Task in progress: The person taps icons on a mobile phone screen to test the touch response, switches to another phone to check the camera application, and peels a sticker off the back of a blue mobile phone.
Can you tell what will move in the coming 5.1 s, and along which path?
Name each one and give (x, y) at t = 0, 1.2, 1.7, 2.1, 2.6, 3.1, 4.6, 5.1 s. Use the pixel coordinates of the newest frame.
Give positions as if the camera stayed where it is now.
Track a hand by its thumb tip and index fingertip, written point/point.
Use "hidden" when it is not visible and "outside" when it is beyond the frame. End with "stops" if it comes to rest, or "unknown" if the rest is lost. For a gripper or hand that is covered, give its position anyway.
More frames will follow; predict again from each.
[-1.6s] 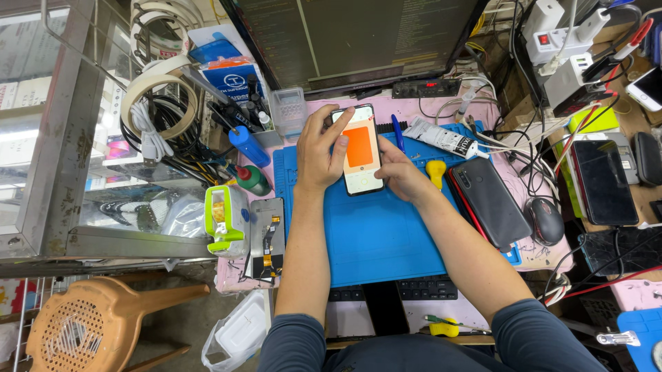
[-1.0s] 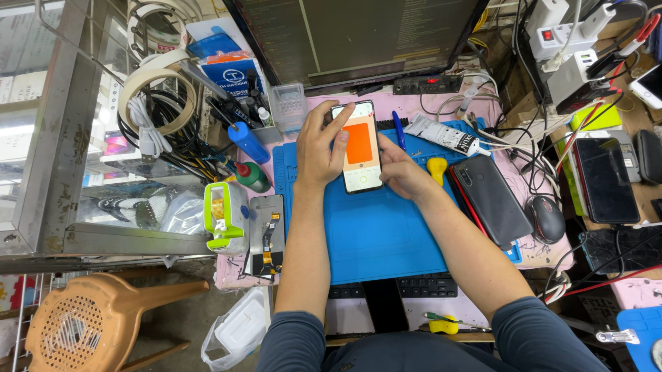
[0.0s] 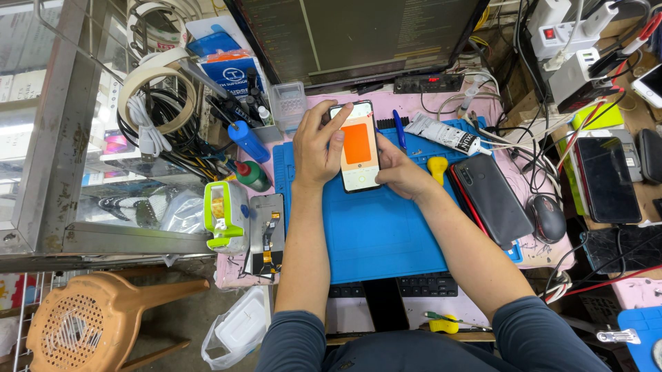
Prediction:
blue smartphone with white label: (356, 147) (355, 146) (355, 146) (355, 147) (350, 153) (348, 164) (361, 139) (362, 139)
left hand: (344, 129)/(350, 105) (342, 128)/(348, 104) (344, 127)/(350, 107) (343, 125)/(350, 107) (339, 118)/(336, 109) (331, 116)/(333, 122) (332, 112)/(341, 92) (333, 109)/(341, 89)
right hand: (376, 183)/(358, 130) (373, 183)/(357, 129) (373, 183)/(356, 130) (372, 180)/(355, 133) (373, 187)/(350, 138) (376, 187)/(343, 148) (368, 187)/(363, 117) (368, 186)/(367, 117)

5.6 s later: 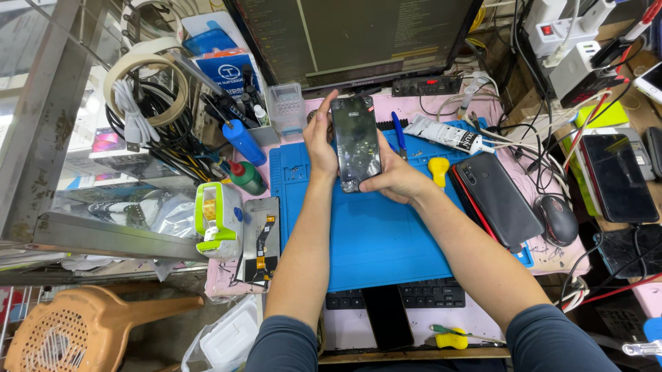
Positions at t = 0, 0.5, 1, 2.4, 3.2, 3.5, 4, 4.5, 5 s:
blue smartphone with white label: (357, 143) (355, 144) (354, 146) (362, 160) (369, 162) (372, 166) (398, 208) (394, 224) (391, 228)
left hand: (319, 111)/(334, 92) (322, 113)/(334, 95) (321, 114)/(332, 95) (335, 114)/(346, 113) (347, 122)/(348, 114) (349, 127)/(353, 122) (372, 221)/(368, 205) (380, 243)/(380, 228) (379, 248)/(380, 237)
right hand: (363, 191)/(359, 122) (361, 193)/(358, 121) (364, 187)/(361, 123) (378, 139)/(340, 151) (363, 154)/(354, 154) (380, 171)/(371, 154) (406, 211)/(399, 193) (401, 227)/(396, 204) (398, 230)/(393, 207)

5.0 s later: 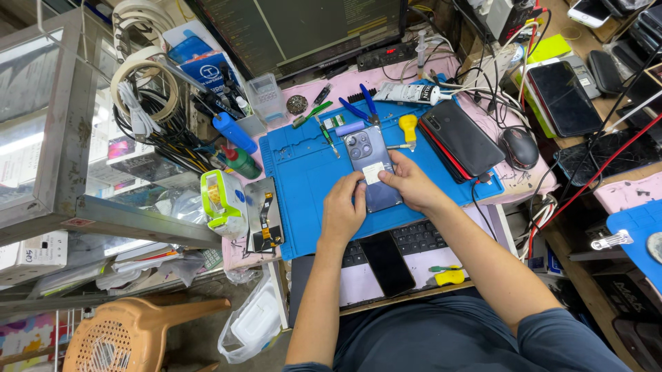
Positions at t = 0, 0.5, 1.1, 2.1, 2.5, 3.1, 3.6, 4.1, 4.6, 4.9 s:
left hand: (363, 184)/(363, 174) (361, 185)/(356, 165) (366, 186)/(367, 182) (364, 184)/(362, 180) (364, 185)/(364, 182) (365, 186)/(358, 174) (366, 184)/(363, 183) (371, 183)/(349, 181) (355, 178)/(351, 190) (348, 176)/(351, 182)

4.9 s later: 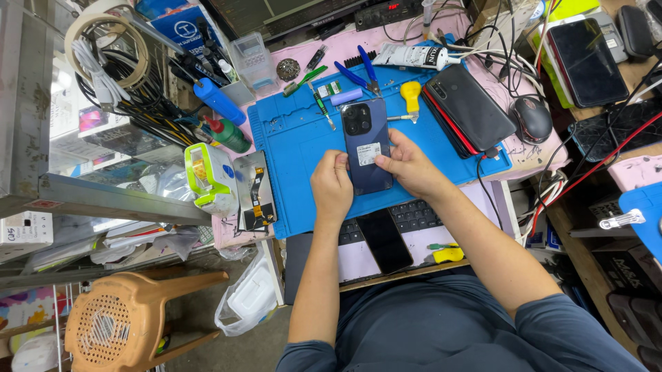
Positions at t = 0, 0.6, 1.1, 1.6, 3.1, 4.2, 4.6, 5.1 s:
blue smartphone with white label: (367, 147) (368, 145) (389, 131) (379, 137) (381, 138) (383, 135) (376, 136) (358, 133)
left hand: (342, 153)/(345, 160) (343, 151)/(345, 164) (329, 171)/(342, 167) (358, 182)/(350, 169) (377, 186)/(374, 177) (378, 245)/(379, 247) (248, 283)/(239, 266) (237, 284)/(220, 269)
right hand: (377, 158)/(369, 134) (377, 155)/(372, 130) (396, 139)/(395, 119) (388, 145)/(383, 126) (382, 156)/(377, 124) (384, 158)/(384, 119) (378, 160)/(375, 125) (358, 155)/(357, 122)

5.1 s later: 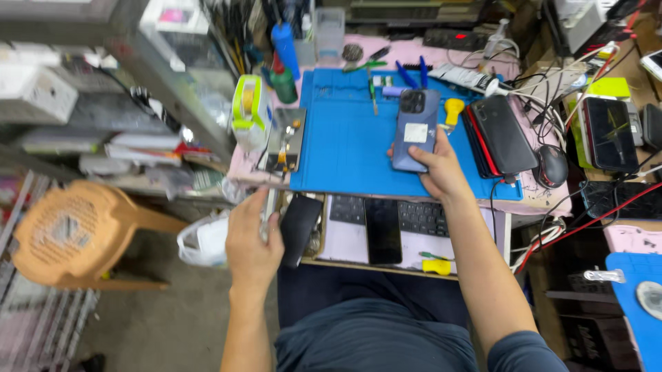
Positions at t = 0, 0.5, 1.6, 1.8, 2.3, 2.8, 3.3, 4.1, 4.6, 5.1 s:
blue smartphone with white label: (415, 130) (400, 130) (421, 139) (413, 135) (396, 127) (398, 133) (399, 132) (399, 133) (402, 134) (393, 126)
left hand: (271, 216)/(264, 195) (324, 240)/(334, 227) (421, 138)/(423, 129) (411, 129)/(413, 123) (394, 118)/(398, 114) (399, 123)/(403, 118) (399, 124)/(403, 119) (399, 124)/(403, 120) (401, 125)/(404, 118) (388, 116)/(392, 111)
right hand: (409, 148)/(415, 122) (392, 148)/(402, 121) (422, 160)/(433, 124) (419, 159)/(431, 124) (410, 169)/(413, 148) (408, 179)/(412, 166) (410, 180)/(413, 163) (409, 180)/(420, 175) (410, 178)/(413, 175) (422, 170)/(426, 164)

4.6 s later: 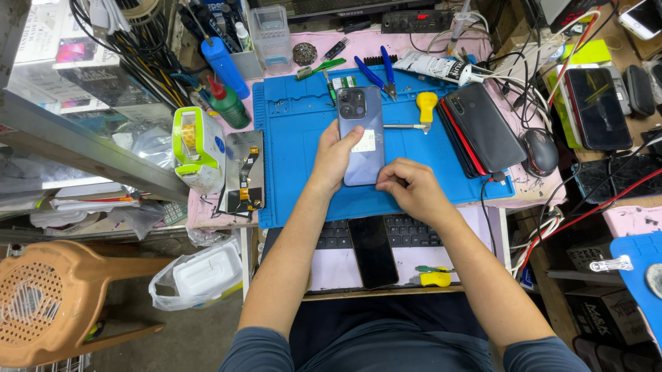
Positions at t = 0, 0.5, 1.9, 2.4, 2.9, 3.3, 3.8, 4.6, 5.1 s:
blue smartphone with white label: (362, 136) (351, 128) (347, 133) (348, 133) (374, 154) (373, 154) (375, 150) (375, 158) (365, 148)
clear tape strip: (379, 180) (387, 165) (387, 165) hidden hidden hidden hidden hidden hidden
clear tape strip: hidden hidden hidden hidden (390, 159) (387, 163) (393, 160) (401, 163) (406, 163)
left hand: (360, 126)/(362, 117) (343, 119)/(347, 111) (342, 122)/(345, 117) (345, 124)/(347, 113) (377, 149)/(379, 132) (375, 147)/(378, 130) (377, 145)/(378, 128) (376, 149)/(385, 139) (365, 139)/(371, 121)
right hand: (378, 185)/(381, 182) (389, 175)/(393, 168) (396, 166)/(398, 163) (400, 165)/(397, 159) (391, 167)/(392, 152) (387, 169)/(390, 162) (394, 162)/(397, 165) (403, 166)/(407, 169) (412, 163)/(423, 156)

